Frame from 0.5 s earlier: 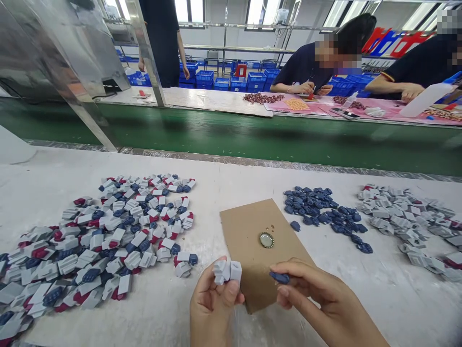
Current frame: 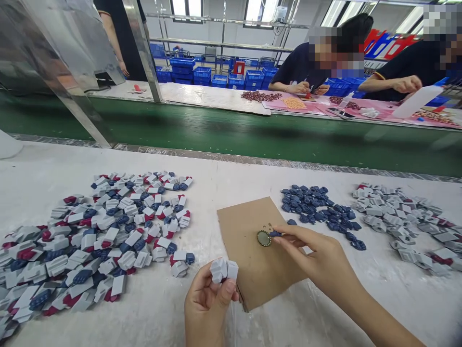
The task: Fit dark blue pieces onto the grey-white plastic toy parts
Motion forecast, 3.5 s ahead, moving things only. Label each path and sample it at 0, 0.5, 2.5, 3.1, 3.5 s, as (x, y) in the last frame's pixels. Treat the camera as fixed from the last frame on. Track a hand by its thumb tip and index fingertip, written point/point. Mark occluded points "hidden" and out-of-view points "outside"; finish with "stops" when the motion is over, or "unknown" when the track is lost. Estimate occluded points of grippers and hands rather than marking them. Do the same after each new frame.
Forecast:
grey-white toy part: (224, 271) (226, 270) (245, 307) (248, 311) (251, 310)
dark blue piece: (274, 234) (267, 235) (266, 285) (261, 288) (260, 292)
left hand: (238, 278)/(224, 265) (237, 275)/(226, 264) (269, 309)/(245, 288) (271, 311)/(248, 291) (272, 309)/(252, 289)
right hand: (280, 238)/(273, 231) (277, 237)/(266, 233) (273, 285)/(266, 280) (268, 287)/(264, 288) (270, 293)/(264, 305)

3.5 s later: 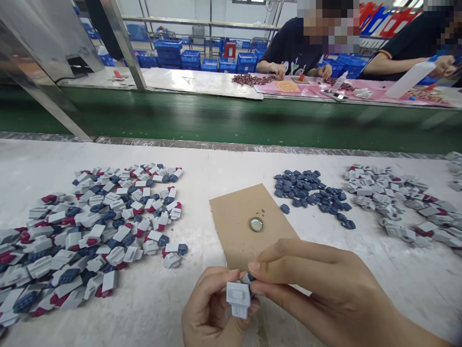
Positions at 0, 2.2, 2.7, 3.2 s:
grey-white toy part: (240, 296) (152, 271) stops
dark blue piece: (251, 277) (157, 258) stops
grey-white toy part: hidden (434, 248) (413, 236) outside
right hand: (257, 279)/(249, 291) (407, 232)/(413, 218) (393, 231)/(398, 220) outside/(423, 312)

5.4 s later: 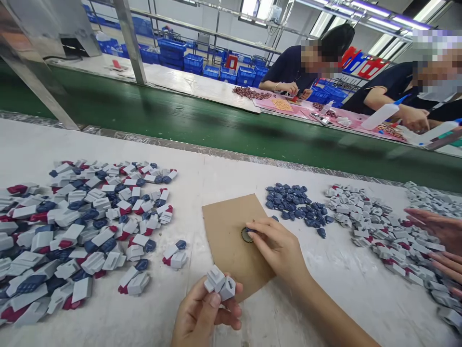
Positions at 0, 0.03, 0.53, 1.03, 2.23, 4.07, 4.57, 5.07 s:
dark blue piece: (249, 229) (249, 230) (253, 248) (239, 276) hidden hidden hidden hidden
grey-white toy part: hidden hidden hidden hidden hidden (241, 289) (221, 294) (220, 292)
dark blue piece: hidden hidden hidden hidden hidden (303, 235) (260, 231) (261, 234)
right hand: (254, 232)/(245, 225) (254, 233)/(245, 226) (258, 250)/(251, 240) (244, 278)/(237, 276) (318, 252)/(267, 243) (305, 236)/(299, 230) (262, 237)/(256, 231) (259, 236)/(252, 231)

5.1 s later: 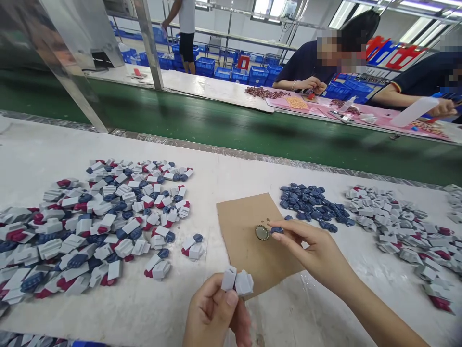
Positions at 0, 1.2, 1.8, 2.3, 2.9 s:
dark blue piece: (276, 230) (273, 263) (271, 230) (269, 233) (249, 269)
left hand: (238, 286)/(244, 288) (236, 281)/(237, 261) (249, 286)/(240, 281) (248, 283)/(239, 282) (248, 287)/(237, 279)
right hand: (274, 233)/(267, 227) (273, 257)/(257, 236) (275, 233)/(264, 225) (274, 240)/(263, 234) (258, 274)/(247, 270)

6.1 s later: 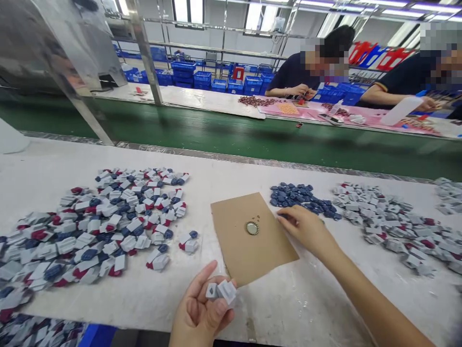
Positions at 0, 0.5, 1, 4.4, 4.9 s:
grey-white toy part: (221, 292) (211, 286) (205, 297) (229, 291) hidden
dark blue piece: (280, 214) (278, 222) (264, 226) hidden hidden
left hand: (227, 291)/(214, 266) (218, 285)/(212, 257) (190, 278)/(212, 282) (251, 290)/(243, 276) (161, 261)/(139, 227)
right hand: (280, 217)/(276, 216) (278, 224)/(273, 218) (263, 230)/(260, 223) (203, 227)/(201, 271) (386, 238)/(410, 228)

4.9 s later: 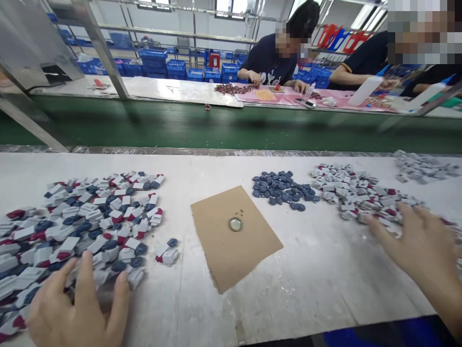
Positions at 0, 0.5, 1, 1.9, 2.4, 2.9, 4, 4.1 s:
grey-white toy part with red tip: hidden (347, 252) (211, 276) (208, 282) (205, 291) hidden (203, 247) (205, 252)
dark blue piece: hidden hidden hidden (264, 218) (259, 222) (253, 236) (258, 255) (253, 253)
right hand: (360, 216)/(379, 203) (333, 256)/(338, 234) (287, 200)/(285, 192) (262, 222)/(264, 216) (258, 225)/(257, 220) (253, 236)/(251, 234) (259, 250)/(247, 251) (256, 250)/(244, 251)

